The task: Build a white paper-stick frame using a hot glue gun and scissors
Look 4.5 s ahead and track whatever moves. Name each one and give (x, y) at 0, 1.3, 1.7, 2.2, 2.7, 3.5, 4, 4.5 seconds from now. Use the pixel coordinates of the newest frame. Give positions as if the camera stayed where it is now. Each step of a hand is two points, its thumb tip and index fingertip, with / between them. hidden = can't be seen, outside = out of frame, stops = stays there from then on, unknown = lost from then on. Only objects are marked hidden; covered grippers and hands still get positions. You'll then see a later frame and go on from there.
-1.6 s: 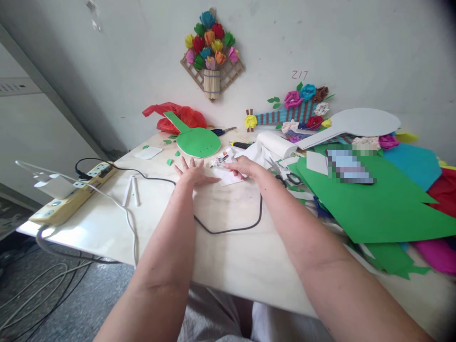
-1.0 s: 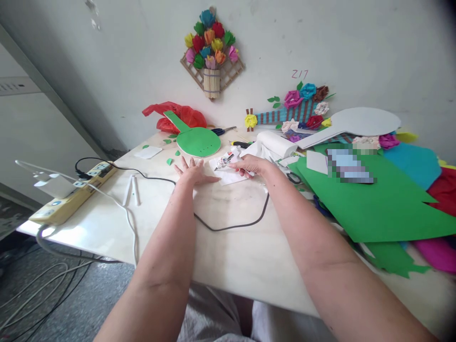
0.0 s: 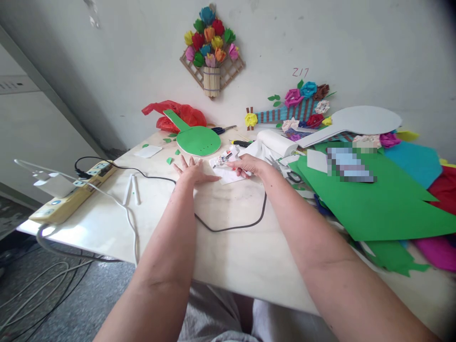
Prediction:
right hand: (225, 164)/(233, 169) (229, 166)/(238, 170) (228, 167)/(239, 170) (229, 167)/(243, 170) (230, 165)/(240, 169) (228, 164)/(238, 167) (229, 167)/(239, 170) (227, 158)/(232, 162)

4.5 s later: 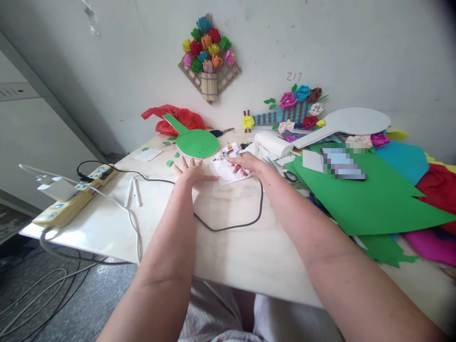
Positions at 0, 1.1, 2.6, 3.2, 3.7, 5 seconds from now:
white hot glue gun: (230, 152) (236, 166) (234, 163) (234, 164) (233, 164) (237, 164)
right hand: (226, 159)/(231, 163) (232, 174)/(240, 177) (230, 172)/(241, 176) (230, 173)/(240, 177) (230, 171)/(238, 176) (233, 174)/(244, 178)

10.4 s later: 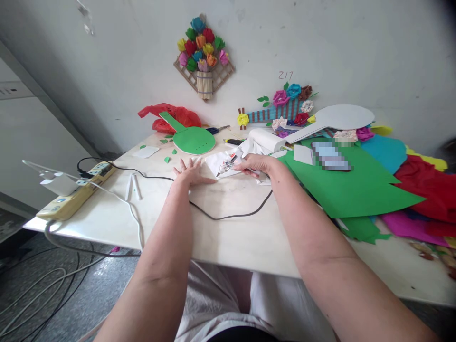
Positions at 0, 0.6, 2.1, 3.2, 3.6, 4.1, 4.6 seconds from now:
white hot glue gun: (234, 159) (235, 159) (234, 159) (233, 157) (235, 156) (235, 149) (235, 140)
right hand: (231, 169)/(244, 172) (232, 170)/(245, 172) (232, 172)/(245, 172) (232, 168)/(244, 170) (232, 166)/(244, 170) (233, 157)/(239, 162) (235, 152)/(233, 149)

